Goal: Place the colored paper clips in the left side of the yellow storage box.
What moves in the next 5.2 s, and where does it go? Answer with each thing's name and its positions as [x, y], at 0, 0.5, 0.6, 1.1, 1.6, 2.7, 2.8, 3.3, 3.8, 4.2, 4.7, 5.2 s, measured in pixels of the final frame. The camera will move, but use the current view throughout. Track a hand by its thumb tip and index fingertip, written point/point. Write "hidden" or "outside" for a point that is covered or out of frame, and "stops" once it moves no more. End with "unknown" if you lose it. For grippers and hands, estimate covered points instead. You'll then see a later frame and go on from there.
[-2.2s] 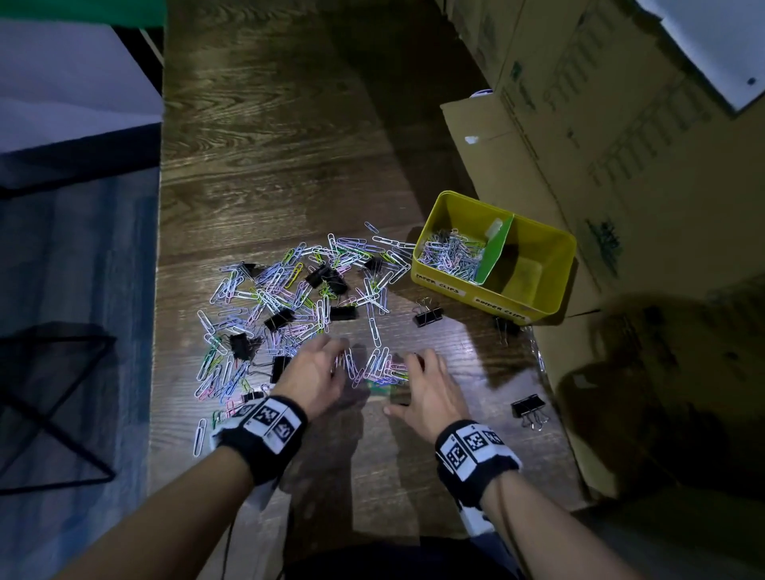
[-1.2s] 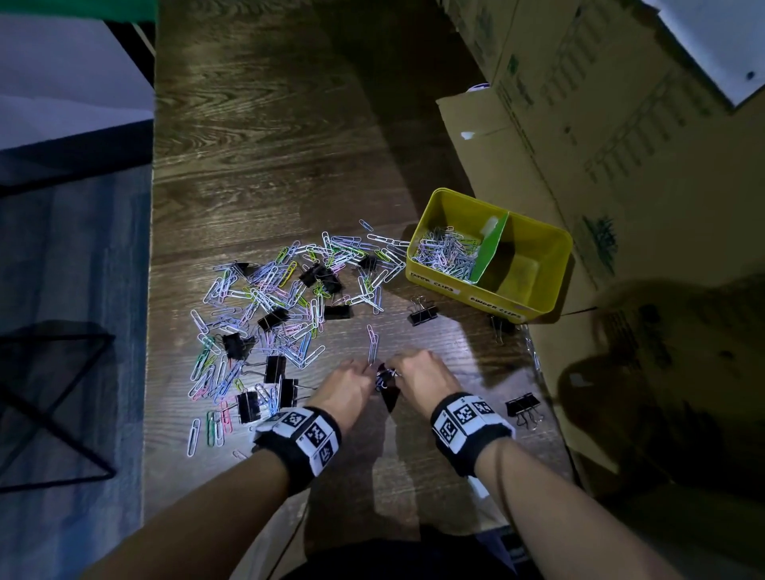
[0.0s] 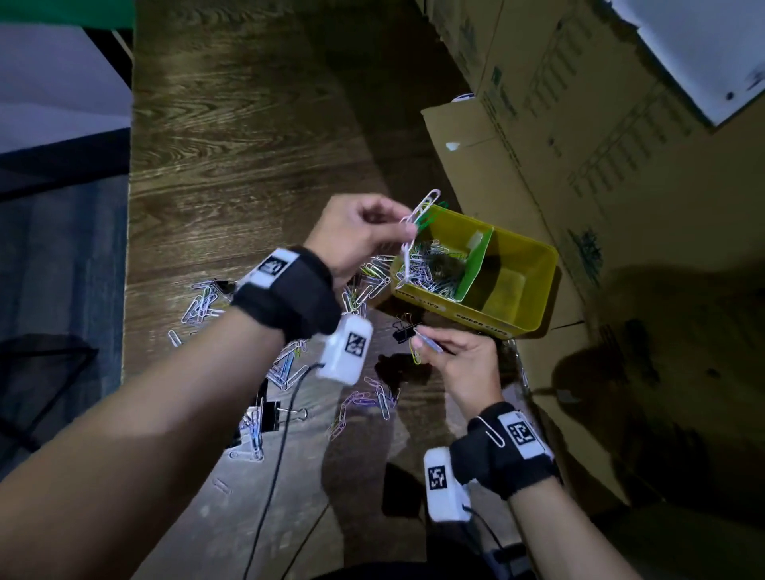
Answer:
black binder clip: hidden hidden hidden [262, 385] [255, 392] [271, 347] stops
black binder clip: [270, 416] [270, 416] [270, 416] [270, 416] [266, 428] [366, 351] [364, 353] [368, 343] stops
black binder clip: [221, 436] [221, 436] [221, 436] [221, 436] hidden [231, 438] [229, 426] [294, 373] stops
bunch of colored paper clips: [424, 344] [462, 243] [447, 236] [405, 272] hidden hidden hidden hidden hidden hidden hidden hidden
bunch of colored paper clips: [365, 403] [365, 403] [365, 403] [365, 403] [365, 403] [365, 403] [365, 403] [347, 414] [332, 423] [320, 424] [319, 436] [329, 436]
left hand: [415, 238]/[413, 225] [424, 254]/[434, 253] [406, 245]/[416, 244] [277, 398]/[285, 380] [257, 413]/[257, 371] [242, 457]/[247, 418] [247, 442]/[246, 409] [223, 394]/[220, 379] [283, 461]/[272, 444] [305, 445]/[298, 422] [298, 508]/[270, 509] [321, 454]/[328, 412]
right hand: [412, 342]/[416, 330] [450, 244]/[452, 229] [439, 240]/[437, 228] [393, 271]/[391, 260] [280, 433]/[260, 411] [356, 360]/[358, 340] [354, 365]/[356, 348] [343, 424]/[354, 396] [324, 444]/[336, 407] [317, 467]/[325, 404] [327, 486]/[337, 413] [331, 458]/[330, 406]

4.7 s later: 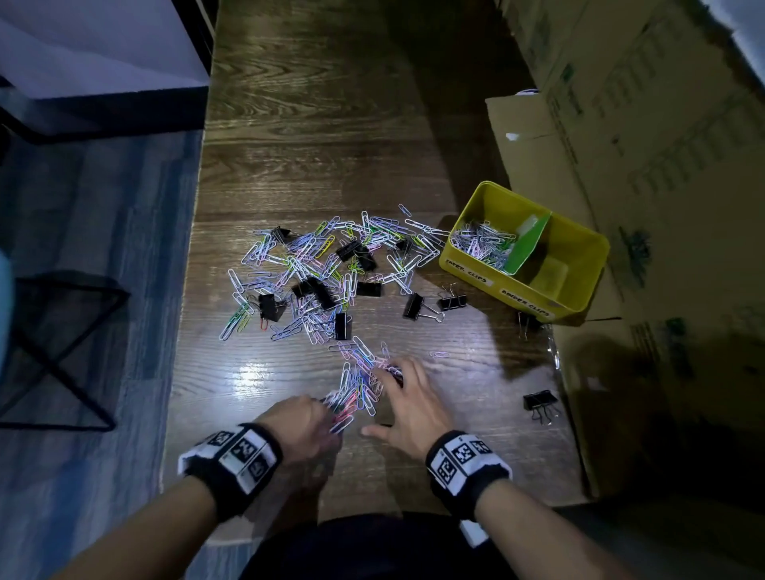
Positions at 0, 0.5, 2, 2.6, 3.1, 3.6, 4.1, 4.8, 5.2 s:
bunch of colored paper clips: [359, 383] [367, 386] [534, 197] hidden hidden hidden hidden hidden hidden
bunch of colored paper clips: hidden hidden [381, 380] [390, 384] [374, 384] [376, 387] [377, 385] [380, 349] [493, 212]
bunch of colored paper clips: hidden hidden hidden hidden hidden hidden [394, 386] [421, 353] [518, 250]
left hand: [335, 442]/[311, 438] [358, 400]/[367, 364] [503, 225]/[501, 228] [386, 380]/[393, 367] [353, 410]/[360, 377] [364, 393]/[378, 369] [373, 388]/[364, 389] [371, 363]/[367, 352] [481, 232]/[472, 225]
right hand: [363, 427]/[377, 365] [368, 404]/[371, 358] [527, 191]/[528, 181] [430, 297]/[421, 288] [379, 421]/[388, 367] [389, 397]/[383, 381] [387, 387]/[384, 377] [421, 363]/[425, 350] [515, 258]/[526, 240]

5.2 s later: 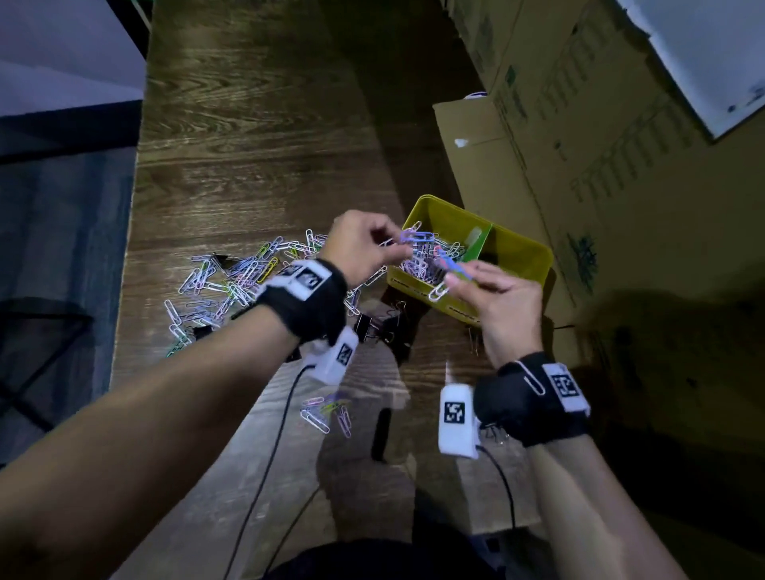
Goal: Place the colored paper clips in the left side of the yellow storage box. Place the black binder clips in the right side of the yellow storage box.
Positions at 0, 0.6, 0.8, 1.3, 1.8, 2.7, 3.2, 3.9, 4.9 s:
black binder clip: [203, 334] [203, 334] [203, 334] [203, 334] [203, 334] [203, 334] [203, 334] [203, 334] [174, 231]
black binder clip: [245, 316] [245, 316] [245, 316] [245, 316] [245, 316] [245, 316] [245, 316] [245, 316] [261, 284]
bunch of colored paper clips: [447, 273] [432, 250] hidden hidden hidden hidden hidden hidden hidden
bunch of colored paper clips: [326, 414] [326, 414] [326, 414] [332, 413] [330, 405] [337, 417] [354, 325] hidden hidden
bunch of colored paper clips: hidden hidden hidden hidden hidden [347, 428] [424, 318] [413, 242] hidden
left hand: [414, 253]/[403, 248] [381, 272]/[385, 271] [331, 357]/[343, 356] [322, 438]/[325, 417] [309, 440]/[310, 432] [324, 416]/[329, 397] [354, 323]/[358, 328] [387, 252]/[397, 252] [190, 230]/[182, 227]
right hand: [445, 282]/[455, 262] [425, 257]/[428, 236] [374, 290]/[375, 276] [337, 431]/[324, 389] [348, 415]/[343, 409] [351, 418]/[342, 407] [416, 321]/[419, 316] [422, 238]/[418, 227] [250, 278]/[246, 276]

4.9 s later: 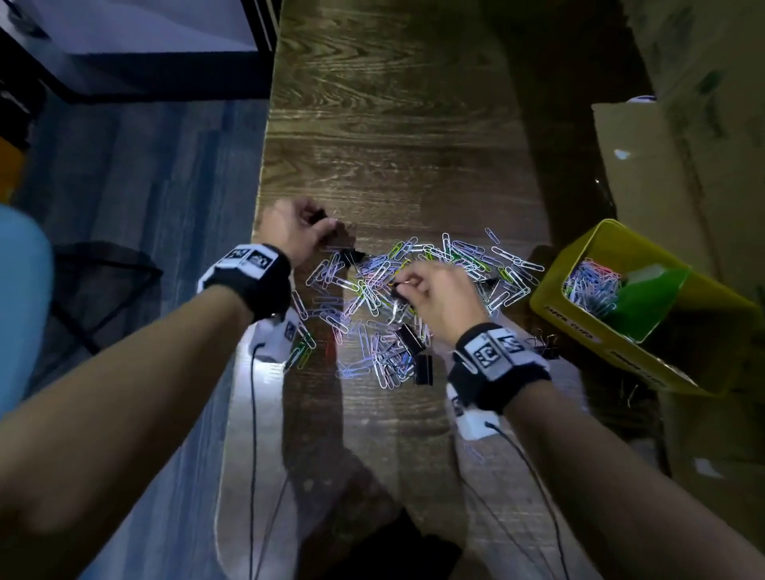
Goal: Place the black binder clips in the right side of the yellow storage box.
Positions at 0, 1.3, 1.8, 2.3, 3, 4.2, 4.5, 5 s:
black binder clip: [410, 340] [460, 305] [476, 307] stops
black binder clip: [498, 354] [498, 354] [498, 354] [512, 344] stops
black binder clip: [423, 368] [423, 368] [423, 365] [504, 365] [498, 369] stops
black binder clip: [317, 219] [364, 201] stops
black binder clip: [400, 291] [427, 279] stops
bunch of colored paper clips: [380, 356] [380, 356] [379, 349] [410, 358] [429, 390] [421, 360] [580, 277] [598, 270]
bunch of colored paper clips: hidden hidden hidden hidden hidden [520, 376] [667, 320] [618, 268]
left hand: [338, 222]/[326, 216] [351, 286]/[343, 252] [356, 335]/[341, 304] [412, 370]/[398, 329] [433, 412]/[412, 365] [423, 377]/[428, 365] [586, 292]/[586, 281] [606, 271]/[609, 265]
right hand: [400, 286]/[395, 282] [453, 316]/[450, 289] [420, 410]/[419, 382] [491, 406]/[490, 382] [435, 434]/[431, 377] [517, 385]/[524, 361] [652, 329]/[664, 302] [628, 268]/[627, 249]

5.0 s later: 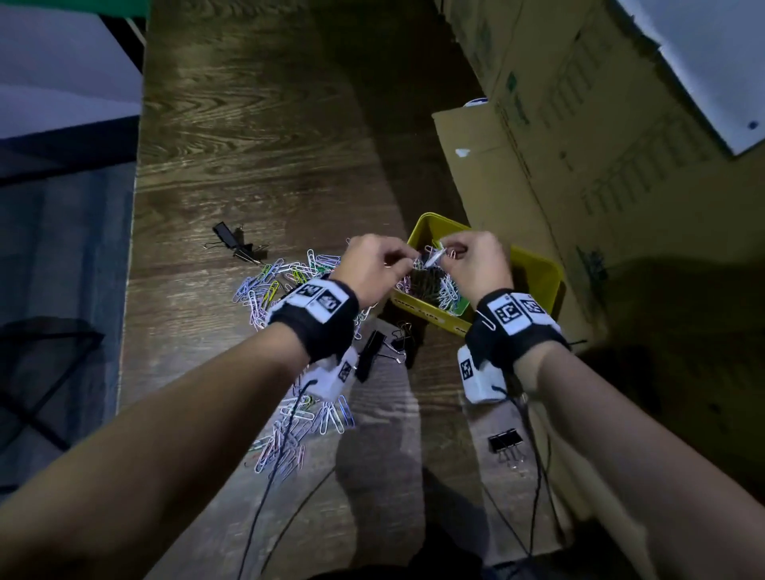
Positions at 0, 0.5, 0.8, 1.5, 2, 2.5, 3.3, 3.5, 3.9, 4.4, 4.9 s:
bunch of colored paper clips: [299, 431] [299, 431] [303, 410] [298, 411] [290, 409] [289, 344] [416, 259] hidden hidden hidden hidden
bunch of colored paper clips: hidden hidden hidden hidden [331, 409] [372, 359] [441, 248] [418, 261] hidden hidden hidden
left hand: [412, 260]/[418, 254] [248, 457]/[234, 469] [291, 485]/[273, 491] [295, 430]/[292, 386] [284, 419]/[287, 411] [297, 355]/[300, 343] [401, 268]/[420, 265] [330, 328]/[342, 329] [245, 454]/[257, 469] [309, 414]/[301, 346] [302, 408]/[309, 390]
right hand: [441, 254]/[441, 237] [348, 320]/[340, 292] [324, 474]/[336, 470] [315, 422]/[317, 391] [325, 414]/[328, 396] [365, 370]/[372, 348] [433, 247]/[438, 233] [419, 275]/[422, 251] [335, 408]/[355, 412] [308, 436]/[339, 365] [327, 404]/[323, 395]

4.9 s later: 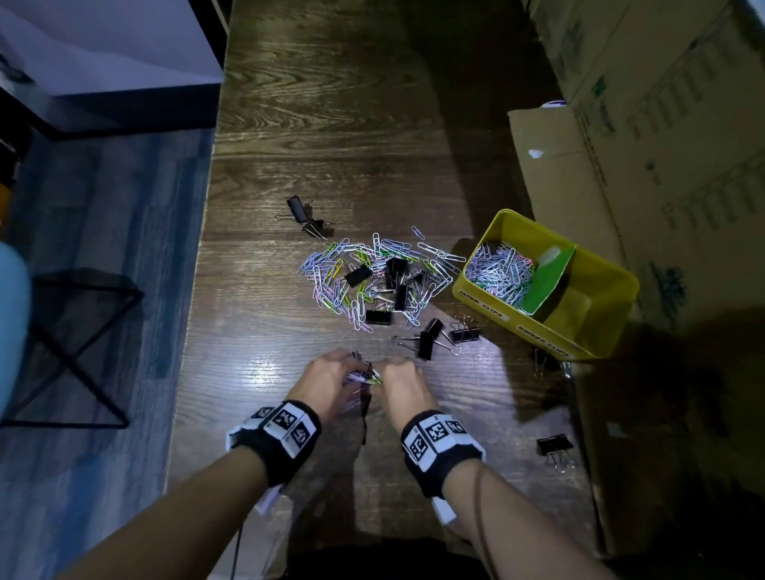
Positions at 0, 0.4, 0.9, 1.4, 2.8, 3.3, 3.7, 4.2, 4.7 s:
bunch of colored paper clips: [363, 377] [351, 375] [388, 315] hidden hidden hidden hidden hidden hidden
bunch of colored paper clips: [373, 378] [382, 374] [441, 346] [553, 249] hidden hidden hidden hidden hidden
left hand: [358, 385]/[365, 369] [348, 376]/[348, 367] [386, 316]/[393, 302] [511, 268]/[516, 263] [368, 413]/[357, 348] [356, 407]/[354, 362] [347, 413]/[351, 401] [348, 392]/[349, 382] [348, 381]/[354, 373]
right hand: [382, 385]/[377, 376] [377, 382]/[380, 365] [434, 352]/[440, 329] [543, 257]/[564, 232] [371, 410]/[374, 349] [371, 391]/[360, 353] [382, 388]/[377, 381] [387, 388]/[374, 384] [378, 375]/[382, 386]

